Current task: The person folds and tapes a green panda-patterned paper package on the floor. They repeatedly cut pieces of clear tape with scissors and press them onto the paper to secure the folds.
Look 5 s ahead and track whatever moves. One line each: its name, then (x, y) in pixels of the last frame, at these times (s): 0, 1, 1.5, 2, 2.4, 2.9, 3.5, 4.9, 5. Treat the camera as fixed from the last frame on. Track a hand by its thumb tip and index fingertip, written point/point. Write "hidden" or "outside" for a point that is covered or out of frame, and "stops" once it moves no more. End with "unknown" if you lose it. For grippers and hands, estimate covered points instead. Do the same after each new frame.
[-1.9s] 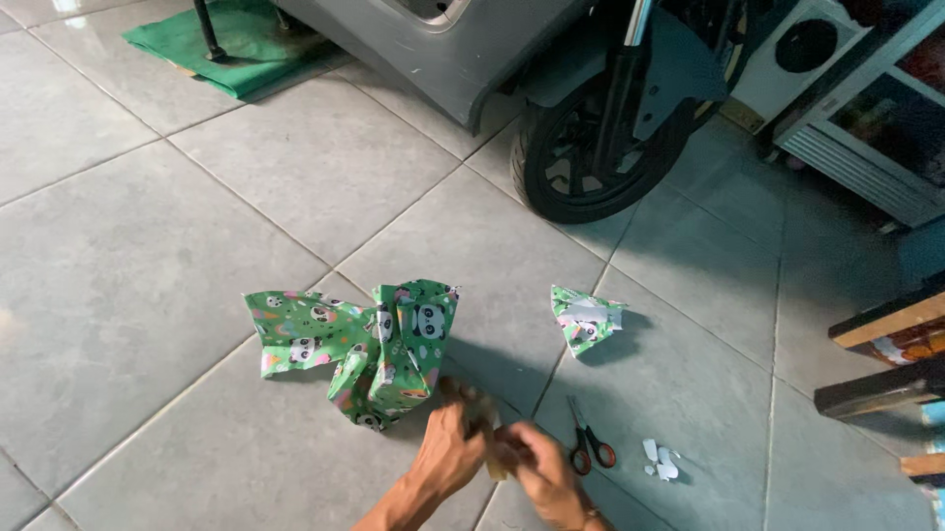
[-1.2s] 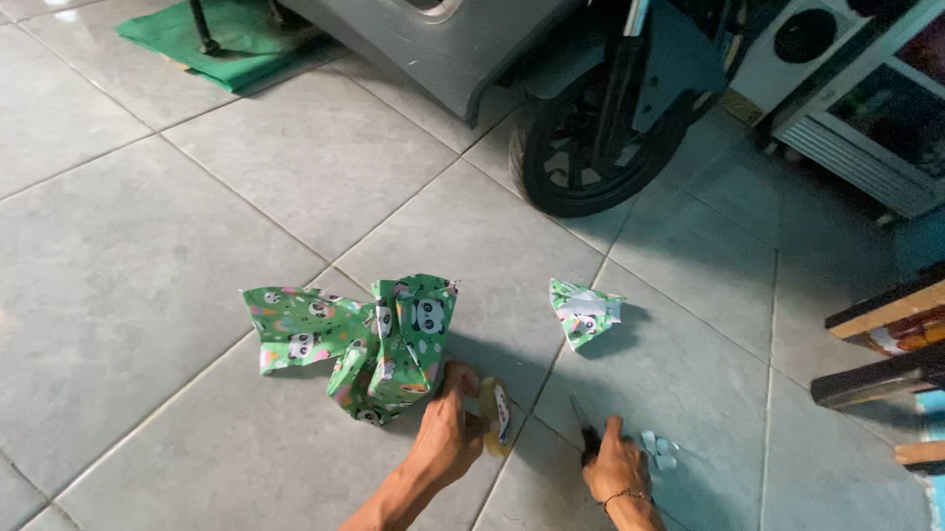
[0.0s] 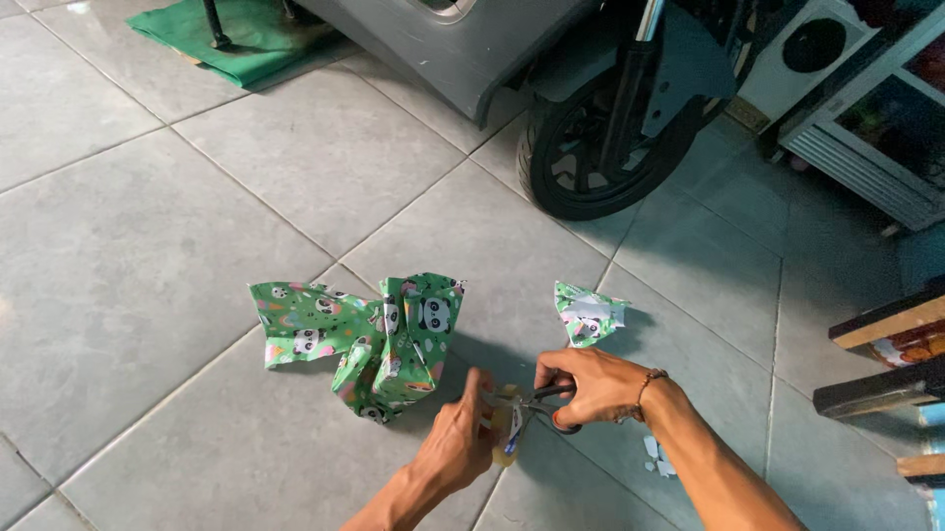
red and black scissors: (539, 406) (580, 437) stops
left hand: (494, 431)/(488, 386) (493, 423)/(462, 378) (492, 385)/(492, 394) (493, 388)/(489, 397) (485, 381)/(486, 390) (483, 380)/(487, 390) (468, 401)/(419, 333) (401, 334)/(390, 350) (401, 333)/(391, 347)
right hand: (561, 424)/(549, 397) (509, 471)/(518, 431) (533, 406)/(520, 387) (512, 400)/(514, 387) (512, 386)/(507, 385) (504, 389)/(499, 391) (519, 362)/(512, 364) (417, 364)/(432, 364) (418, 363)/(433, 365)

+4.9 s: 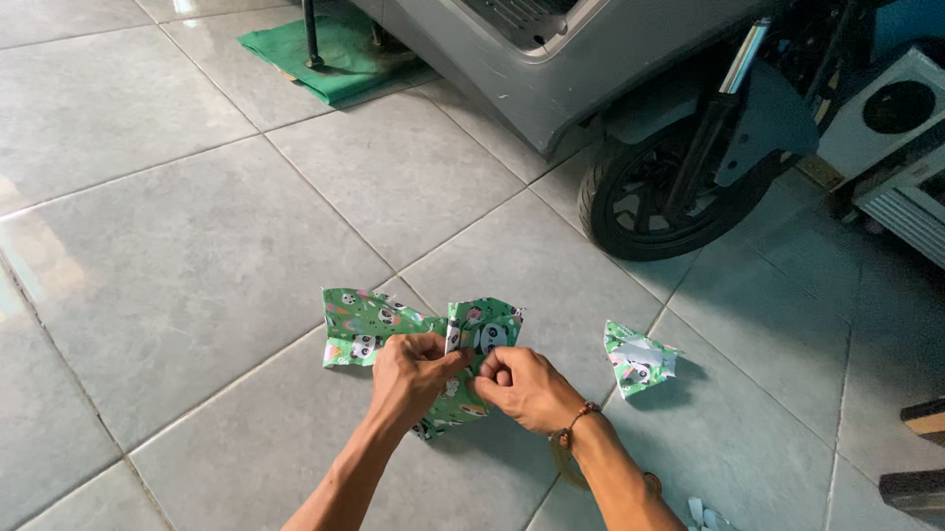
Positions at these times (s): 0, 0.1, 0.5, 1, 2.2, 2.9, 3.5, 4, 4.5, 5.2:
large green panda-patterned paper package: (447, 358) (448, 358) (448, 359) (437, 353) (491, 420) (488, 424) (490, 425) (490, 422) (503, 426) (494, 431)
left hand: (466, 355)/(453, 369) (466, 353)/(454, 366) (464, 352)/(450, 368) (459, 347)/(447, 350) (494, 396)/(506, 370) (492, 396)/(497, 379) (492, 394)/(497, 381) (501, 397)/(489, 395) (511, 383)/(496, 370) (501, 375)/(492, 368)
right hand: (477, 386)/(491, 389) (478, 385)/(491, 389) (479, 383)/(492, 381) (484, 393)/(491, 358) (516, 410)/(517, 374) (517, 394)/(519, 379) (513, 404)/(513, 356) (522, 405)/(530, 378) (529, 397)/(542, 400) (514, 376)/(510, 371)

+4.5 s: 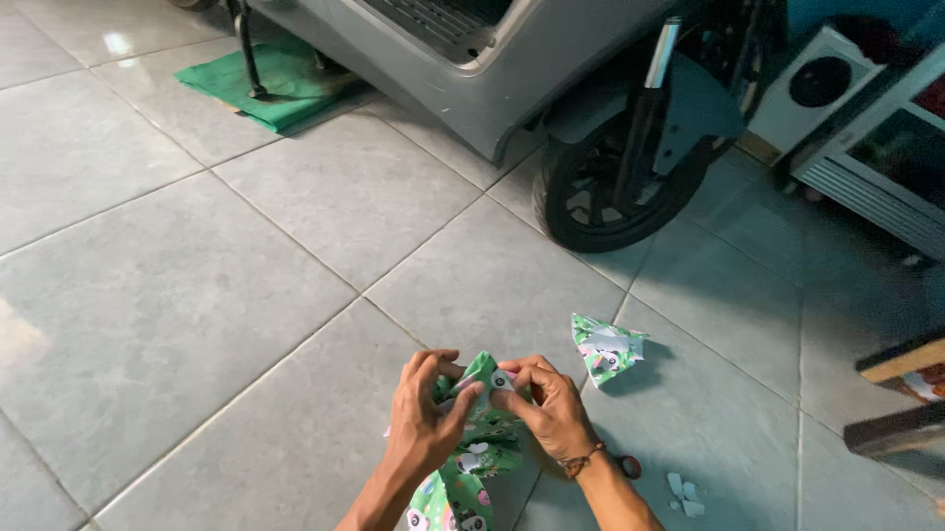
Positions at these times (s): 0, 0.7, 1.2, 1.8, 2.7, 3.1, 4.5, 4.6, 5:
large green panda-patterned paper package: (477, 432) (466, 439) (467, 439) (468, 445) (461, 440) (461, 443) (471, 451) stops
left hand: (475, 389)/(460, 378) (465, 383)/(456, 377) (468, 382)/(456, 381) (461, 376)/(442, 351) (457, 373)/(440, 368) (444, 367)/(439, 369) (474, 382)/(452, 378) (472, 379)/(457, 378) (481, 397)/(472, 385)
right hand: (498, 399)/(511, 400) (482, 381)/(477, 376) (477, 366)/(479, 384) (478, 367)/(480, 377) (482, 367)/(486, 377) (467, 395)/(480, 391) (496, 396)/(494, 391) (498, 405)/(501, 384) (498, 409)/(500, 386)

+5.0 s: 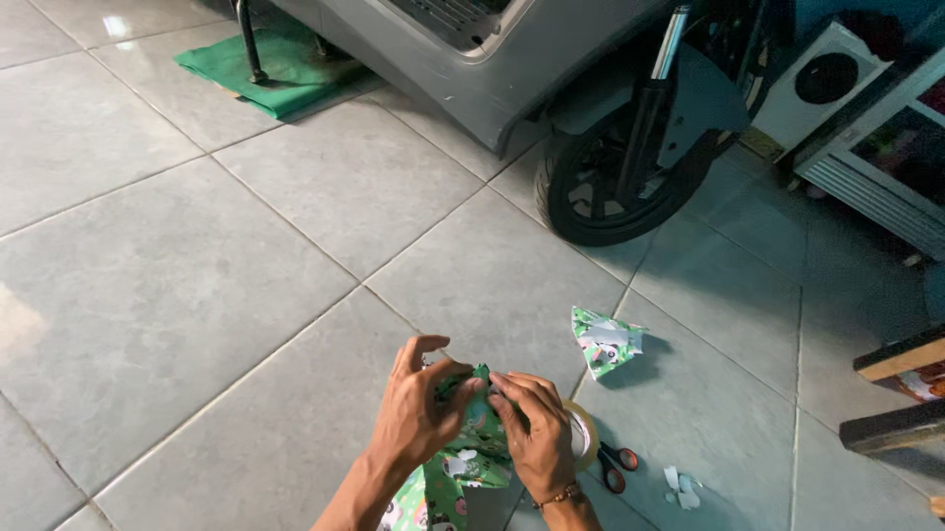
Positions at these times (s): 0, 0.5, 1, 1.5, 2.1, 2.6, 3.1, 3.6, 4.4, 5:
left hand: (474, 385)/(466, 373) (473, 377)/(465, 390) (476, 395)/(461, 377) (476, 393)/(462, 391) (478, 390)/(467, 387) (477, 390)/(465, 392) (479, 412)/(475, 400) (476, 417)/(478, 399) (482, 416)/(486, 390) (481, 398)/(476, 374)
right hand: (491, 398)/(493, 375) (483, 407)/(490, 374) (487, 398)/(489, 384) (485, 399)/(483, 385) (485, 402)/(484, 392) (484, 402)/(485, 396) (483, 416)/(488, 390) (484, 420)/(487, 394) (483, 415)/(486, 394) (494, 408)/(490, 388)

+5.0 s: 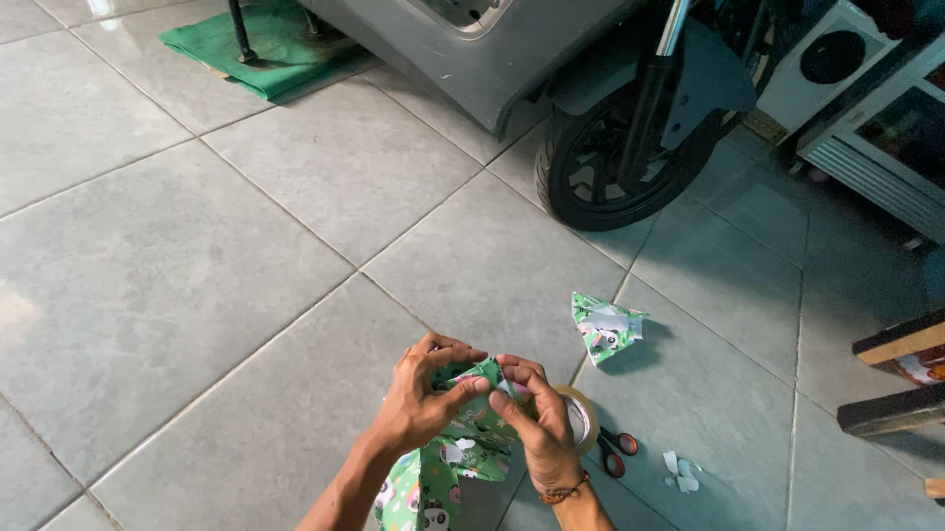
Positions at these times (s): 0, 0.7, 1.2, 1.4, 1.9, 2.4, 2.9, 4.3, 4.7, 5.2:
left hand: (485, 386)/(479, 362) (481, 386)/(469, 381) (483, 384)/(475, 379) (485, 383)/(478, 375) (486, 385)/(479, 381) (484, 380)/(474, 383) (488, 373)/(469, 359) (478, 367)/(474, 365) (453, 348)/(461, 332) (468, 358)/(463, 358)
right hand: (498, 396)/(493, 376) (502, 380)/(502, 356) (493, 394)/(490, 362) (493, 393)/(491, 365) (487, 388)/(486, 374) (483, 380)/(489, 377) (494, 370)/(491, 378) stops

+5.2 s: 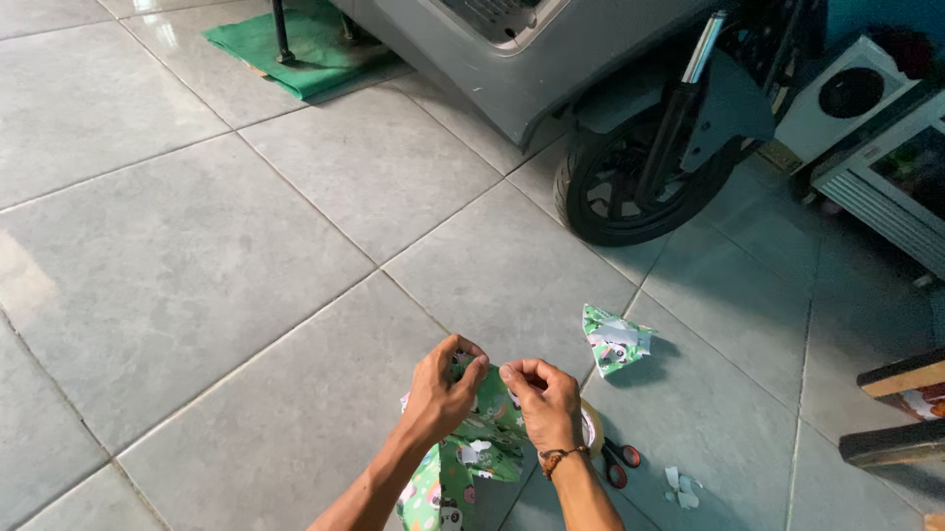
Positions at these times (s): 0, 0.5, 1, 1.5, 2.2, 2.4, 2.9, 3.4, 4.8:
large green panda-patterned paper package: (474, 438) (479, 431) (478, 429) (477, 433) (458, 415) (465, 407) (466, 364) (465, 354) (480, 362)
roll of clear tape: (585, 431) (585, 431) (575, 424) (544, 366) (543, 413) (526, 432) (483, 478) (494, 468) (576, 473)
left hand: (485, 358)/(479, 357) (495, 371)/(479, 365) (492, 369)/(474, 364) (495, 373)/(477, 367) (502, 383)/(423, 363) (508, 385)/(474, 361) (498, 411)/(514, 357) (492, 431)/(530, 378) (568, 487)/(559, 426)
right hand: (505, 370)/(505, 373) (544, 372)/(535, 371) (569, 456)/(568, 440) (519, 385)/(521, 376) (522, 388)/(536, 413) (526, 409)/(521, 440) (516, 408)/(491, 429) (521, 422)/(504, 421) (609, 478)/(604, 444)

